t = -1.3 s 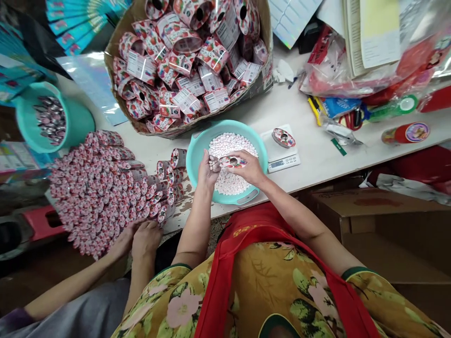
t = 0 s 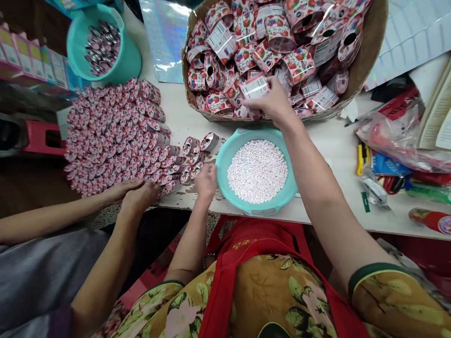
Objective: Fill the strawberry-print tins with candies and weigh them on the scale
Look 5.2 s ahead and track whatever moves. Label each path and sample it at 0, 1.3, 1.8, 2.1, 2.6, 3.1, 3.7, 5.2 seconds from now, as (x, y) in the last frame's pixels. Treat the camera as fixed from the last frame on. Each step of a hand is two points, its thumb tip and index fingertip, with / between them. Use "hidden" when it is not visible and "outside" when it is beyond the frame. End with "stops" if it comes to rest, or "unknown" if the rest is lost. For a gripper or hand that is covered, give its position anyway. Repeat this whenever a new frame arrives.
strawberry-print tin: hidden (321, 169) (321, 169) (321, 169) (321, 169) (321, 169) (302, 143) (206, 171)
strawberry-print tin: (255, 89) (260, 177) (265, 172) (267, 172) (269, 175) (279, 182) (334, 176) (322, 171)
strawberry-print tin: (279, 108) (279, 108) (279, 108) (279, 108) (279, 108) (279, 108) (279, 108) (287, 181)
left hand: (217, 166)/(216, 170) (254, 153)/(251, 160) (261, 148)/(258, 156) (264, 148)/(262, 150) (271, 145)/(268, 161) (253, 139)/(254, 153) (302, 151)/(295, 153) (264, 170)/(261, 170)
right hand: (247, 101)/(258, 88) (255, 183)/(257, 174) (260, 178)/(265, 174) (261, 177)/(265, 169) (262, 178)/(267, 170) (272, 189)/(279, 177) (329, 178)/(341, 175) (279, 186)/(285, 176)

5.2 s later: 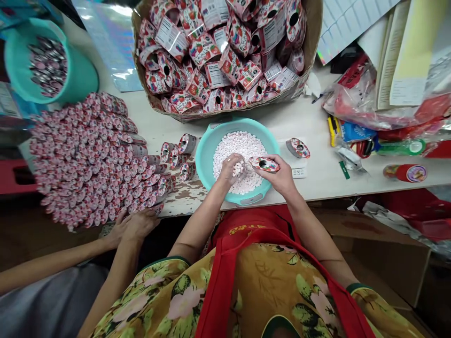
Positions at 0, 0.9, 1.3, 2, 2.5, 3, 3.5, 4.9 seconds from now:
strawberry-print tin: (264, 164) (247, 163) (249, 161) (252, 163) (257, 182) (320, 189) (333, 187) (337, 190)
left hand: (242, 158)/(240, 160) (236, 134)/(236, 149) (244, 132)/(241, 146) (239, 128)/(238, 143) (237, 161)/(237, 164) (302, 152)/(300, 150) (303, 153)/(302, 148) (296, 161)/(293, 162)
right hand: (257, 170)/(262, 160) (243, 169)/(244, 159) (245, 169)/(245, 158) (244, 170)/(246, 158) (251, 190)/(253, 176) (313, 191)/(320, 182) (327, 187)/(334, 181) (332, 190)/(341, 185)

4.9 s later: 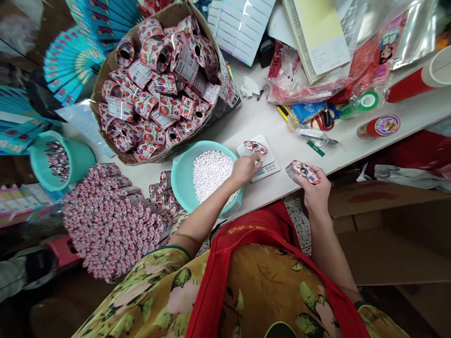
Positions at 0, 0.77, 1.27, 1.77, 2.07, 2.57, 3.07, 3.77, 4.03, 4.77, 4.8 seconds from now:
strawberry-print tin: (255, 147) (166, 186) (168, 207) (172, 210) (172, 210) (172, 210) hidden hidden hidden hidden hidden
strawberry-print tin: (304, 172) (251, 146) stops
strawberry-print tin: hidden hidden hidden hidden (284, 137) (296, 159) (300, 157) stops
left hand: (254, 160)/(254, 162) (170, 192)/(170, 191) (179, 205)/(180, 207) (234, 175)/(232, 168) (230, 188)/(230, 185) (203, 147)/(212, 165) (228, 122)/(241, 133) (227, 124)/(238, 132) (227, 126)/(237, 130) (222, 134)/(225, 141) (225, 136)/(227, 142)
right hand: (295, 175)/(305, 166) (245, 153)/(255, 139) (165, 84)/(185, 97) unknown

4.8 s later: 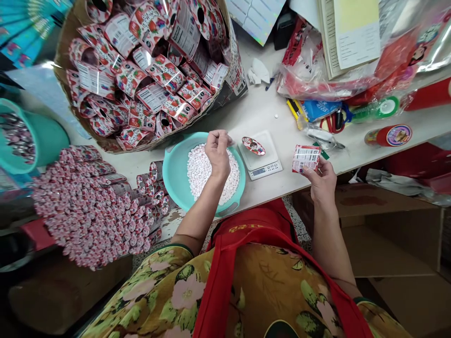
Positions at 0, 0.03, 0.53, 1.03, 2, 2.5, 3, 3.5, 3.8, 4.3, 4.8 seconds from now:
strawberry-print tin: (253, 146) (253, 146) (253, 146) (253, 146) (188, 186) (162, 203) (167, 208) stops
strawberry-print tin: (306, 159) (306, 159) (308, 161) (311, 155) (275, 156) (217, 173) (222, 175) (208, 186) (202, 191) (194, 191) (200, 189)
left hand: (225, 129)/(227, 136) (228, 132)/(230, 138) (264, 155)/(262, 153) (264, 128)/(268, 124) unknown
right hand: (303, 168)/(315, 157) (303, 168)/(315, 158) (305, 169)/(317, 159) (306, 166)/(318, 157) (281, 163)/(285, 141) (225, 172)/(233, 153) (222, 176)/(232, 162) (213, 186)/(212, 175) (206, 193)/(206, 182) (198, 193)/(204, 182) (204, 192)/(204, 178)

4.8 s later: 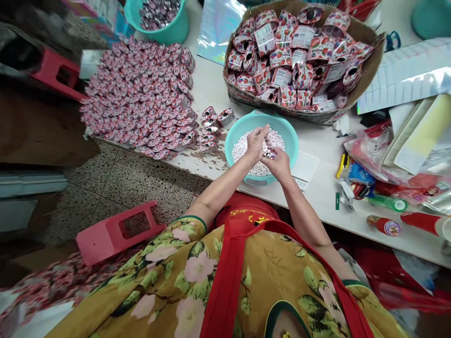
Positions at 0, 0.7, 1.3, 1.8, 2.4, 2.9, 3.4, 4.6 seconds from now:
strawberry-print tin: (269, 152) (269, 149) (272, 150) (275, 151) (300, 154) (311, 163) stops
strawberry-print tin: hidden hidden hidden hidden hidden (326, 93) (326, 88) (267, 144)
left hand: (269, 119)/(266, 133) (273, 119)/(268, 131) (271, 115)/(267, 127) (260, 130)/(256, 137) (255, 154)/(248, 145) (278, 164)/(275, 162) (262, 135)/(263, 140) (272, 115)/(266, 128)
right hand: (262, 157)/(265, 149) (263, 154)/(266, 147) (266, 153)/(268, 145) (269, 152)/(272, 144) (292, 152)/(301, 146) (318, 100)/(330, 91) (337, 74)/(326, 82) (264, 149)/(266, 144)

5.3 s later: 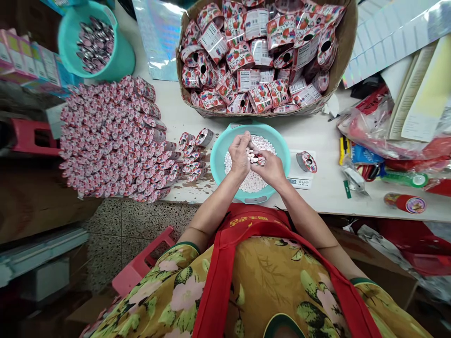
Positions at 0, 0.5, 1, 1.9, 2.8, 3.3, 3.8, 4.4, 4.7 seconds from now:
strawberry-print tin: (256, 158) (261, 162) (321, 186) (271, 172) (266, 180) (309, 205) (326, 214) (326, 211) (325, 197)
left hand: (247, 129)/(249, 143) (254, 132)/(258, 149) (281, 157)/(281, 158) (272, 156)/(269, 165) (253, 163)/(252, 164) (280, 164)/(280, 163) (304, 162)/(309, 163) (305, 163)/(305, 161) (308, 159)/(306, 159)
right hand: (251, 165)/(252, 156) (253, 168)/(254, 159) (311, 187)/(318, 177) (267, 180)/(271, 171) (259, 191)/(262, 177) (300, 210)/(306, 201) (319, 216)/(324, 210) (317, 212)/(324, 207) (316, 197)/(326, 193)

